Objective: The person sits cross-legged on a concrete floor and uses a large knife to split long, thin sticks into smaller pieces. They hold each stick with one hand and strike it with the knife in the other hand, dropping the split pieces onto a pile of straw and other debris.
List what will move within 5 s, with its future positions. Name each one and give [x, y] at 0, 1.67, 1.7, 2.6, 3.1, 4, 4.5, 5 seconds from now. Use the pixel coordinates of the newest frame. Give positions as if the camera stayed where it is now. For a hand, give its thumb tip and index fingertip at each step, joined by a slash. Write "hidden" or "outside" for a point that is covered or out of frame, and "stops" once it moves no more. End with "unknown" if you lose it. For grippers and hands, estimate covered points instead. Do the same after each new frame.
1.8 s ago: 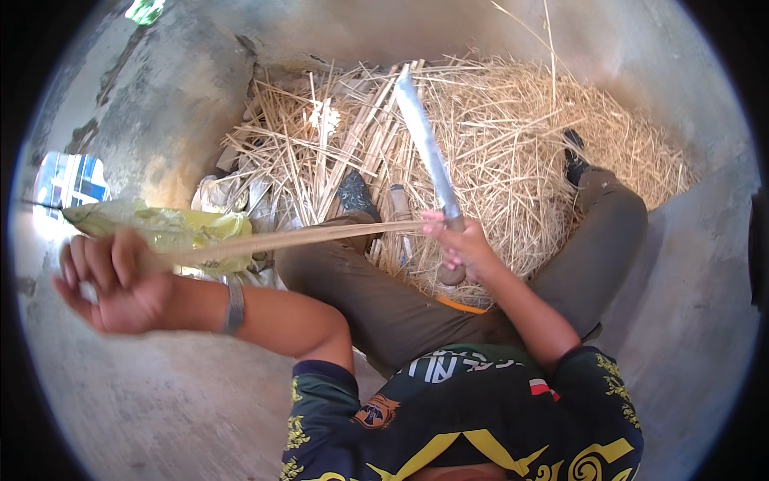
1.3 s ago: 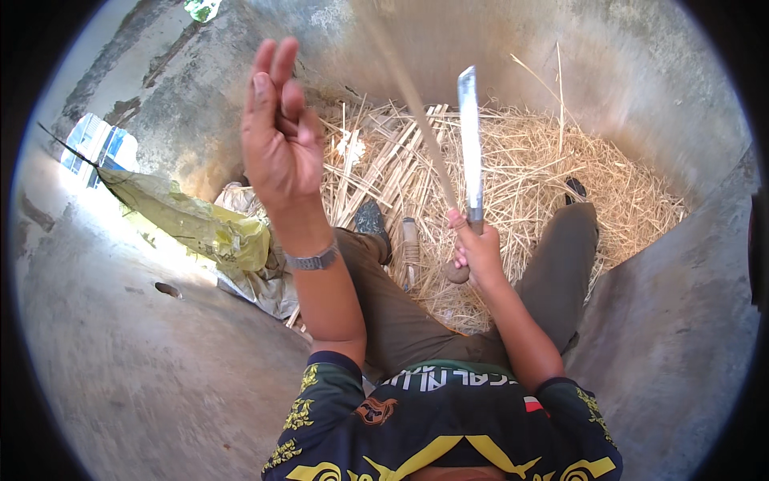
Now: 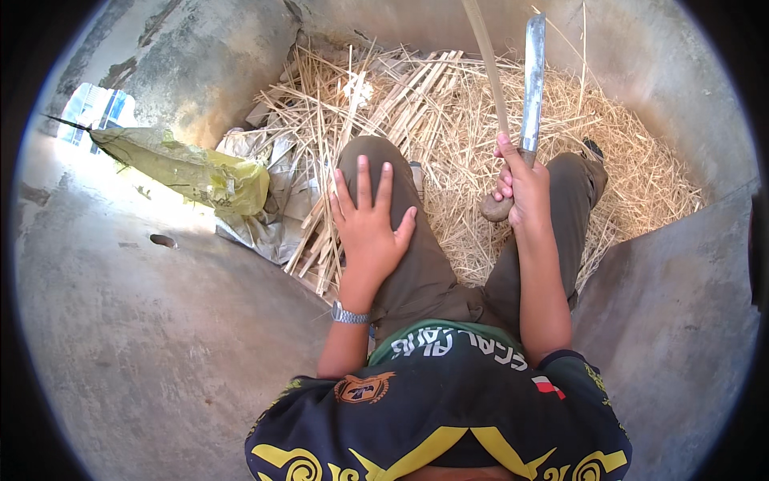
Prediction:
large knife with wooden handle: [531, 114] [529, 120] [526, 120] [528, 127] [507, 121] [569, 128] [461, 167] [470, 167]
long thin bamboo strip: [487, 54] [499, 83] [497, 84] [493, 66] [438, 34] [544, 99] [495, 103] [486, 110]
right hand: [502, 139]/[498, 157] [501, 140]/[499, 159] [501, 139]/[499, 158] [501, 141]/[500, 161] [483, 142]/[482, 164] [543, 150]/[529, 165] [542, 182]/[549, 194] [545, 137]/[554, 146]

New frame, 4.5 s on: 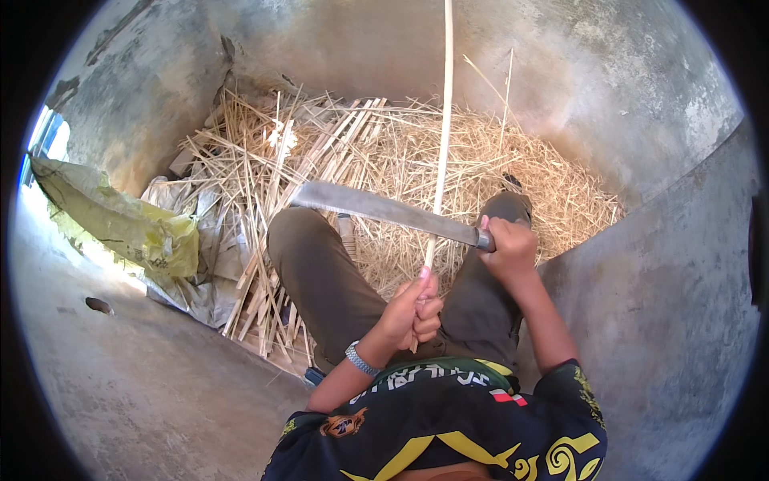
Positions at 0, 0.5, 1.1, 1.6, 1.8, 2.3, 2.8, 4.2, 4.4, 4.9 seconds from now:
large knife with wooden handle: [408, 218] [417, 217] [410, 256] [426, 200] [428, 200] [495, 128] [518, 137] [482, 169] [557, 99] [506, 122]
long thin bamboo strip: [443, 156] [435, 163] [430, 173] [438, 177] [441, 183] [478, 197] [494, 202] [466, 186] [480, 177] [457, 177]
left hand: [422, 267]/[424, 298] [414, 268]/[414, 297] [419, 269]/[418, 293] [418, 270]/[416, 292] [421, 272]/[418, 294] [437, 296]/[432, 319] [422, 302]/[413, 324] [409, 297]/[401, 321] [411, 288]/[401, 311] [403, 294]/[393, 317]
right hand: [485, 223]/[492, 233] [486, 183]/[494, 191] [483, 231]/[494, 240] [494, 212]/[498, 210] [490, 227]/[496, 226] [532, 170]/[539, 170] [568, 154]/[572, 160] [536, 154]/[541, 160] [569, 142]/[572, 150] [521, 160]/[526, 159]

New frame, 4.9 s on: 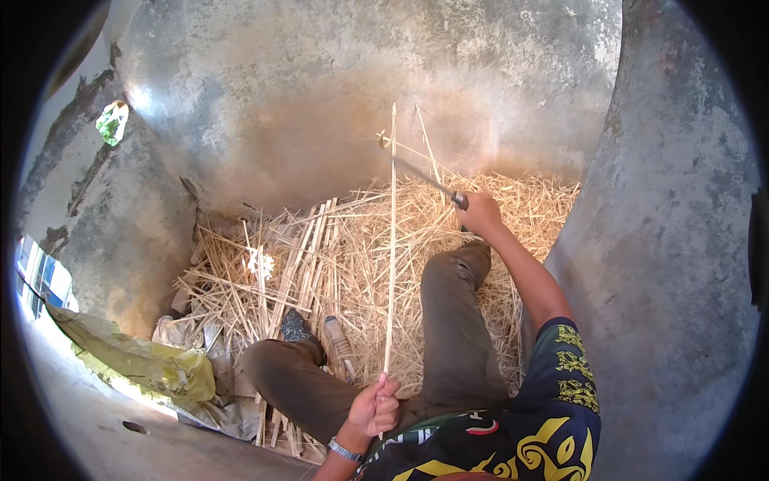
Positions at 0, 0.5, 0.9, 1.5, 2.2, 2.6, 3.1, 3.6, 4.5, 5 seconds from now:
large knife with wooden handle: [430, 182] [446, 158] [433, 169] [354, 281] [364, 308] [377, 330] [352, 227] [393, 336] [390, 288] [362, 303]
long thin bamboo strip: [392, 259] [402, 260] [388, 265] [216, 305] [281, 280] [285, 286] [284, 295] [289, 291] [276, 287] [281, 286]
left hand: [381, 375]/[377, 396] [388, 371]/[384, 391] [364, 389]/[381, 357] [140, 288]/[146, 263] [199, 227]/[222, 238] [205, 224]/[227, 236] [207, 230]/[229, 238] [218, 220]/[241, 230] [192, 237]/[213, 251] [200, 230]/[221, 250]
right hand: [458, 209]/[462, 206] [478, 180]/[482, 179] [453, 207]/[460, 210] [381, 306]/[389, 304] [388, 325]/[396, 326] [394, 358]/[402, 360] [344, 267]/[357, 277] [409, 356]/[411, 357] [377, 328]/[378, 334] [371, 333]/[376, 339]

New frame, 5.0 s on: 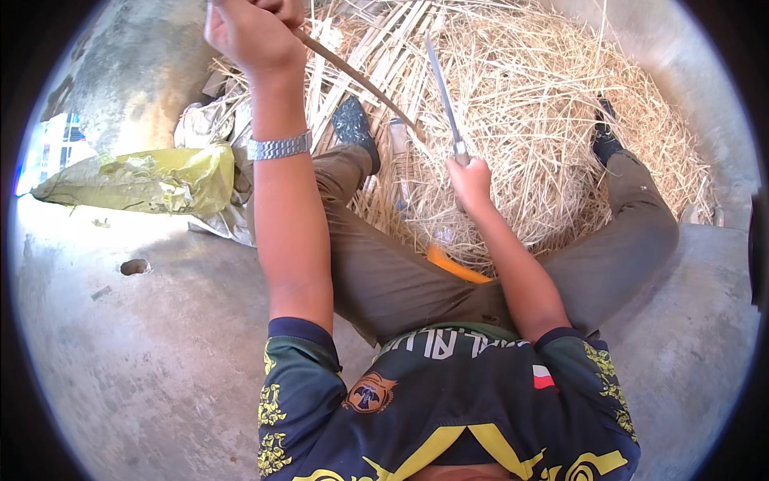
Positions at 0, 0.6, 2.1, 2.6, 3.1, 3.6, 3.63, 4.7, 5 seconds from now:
large knife with wooden handle: [452, 120] [474, 97] [448, 131] [480, 104] [452, 100] [439, 105] [443, 100] [455, 99] [456, 89]
long thin bamboo strip: [352, 72] [364, 63] [364, 56] [367, 61] [365, 65] [362, 63] [363, 64] [358, 53] [350, 65]
left hand: outside/[244, 9] outside/[243, 5] outside outside outside outside outside outside outside
right hand: [450, 163]/[452, 171] [458, 135]/[462, 151] [449, 179]/[452, 186] [457, 160]/[458, 167] [446, 155]/[452, 167] [444, 154]/[449, 166] [443, 153]/[448, 166] [446, 149]/[451, 163] [443, 143]/[449, 158]

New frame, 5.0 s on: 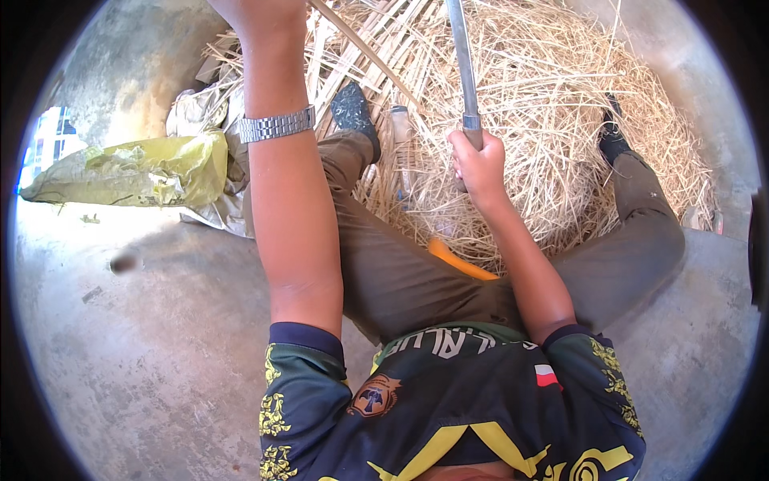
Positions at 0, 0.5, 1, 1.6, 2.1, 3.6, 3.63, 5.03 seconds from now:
large knife with wooden handle: [467, 78] [431, 121] [433, 142] [443, 134] [466, 90] [467, 86] [468, 86] [461, 89]
long thin bamboo strip: [361, 46] [380, 68] [370, 51] [365, 44] [387, 58] [378, 52] stops
right hand: [451, 134]/[457, 149] [444, 167]/[450, 179] [441, 178]/[448, 187] [445, 173]/[452, 182] [451, 146]/[457, 164] [454, 145]/[459, 161] [454, 149]/[459, 165] [459, 152]/[461, 162]

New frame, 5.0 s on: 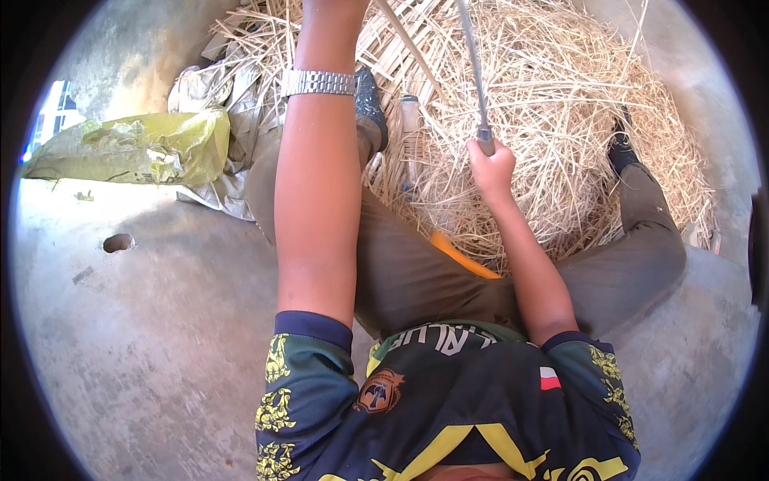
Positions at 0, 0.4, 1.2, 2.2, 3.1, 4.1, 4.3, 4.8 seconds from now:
large knife with wooden handle: [478, 84] [469, 146] [470, 151] [496, 138] [489, 122] [487, 119] [487, 94] [454, 107]
long thin bamboo strip: [405, 38] [401, 31] [403, 33] [310, 191] [366, 31] [417, 21] [403, 16] [409, 26]
right hand: [470, 147]/[472, 158] [470, 179]/[476, 188] [474, 183]/[479, 189] [484, 169]/[486, 177] [473, 160]/[479, 164] [473, 157]/[479, 162] [475, 144]/[481, 152] [459, 159]/[464, 173]

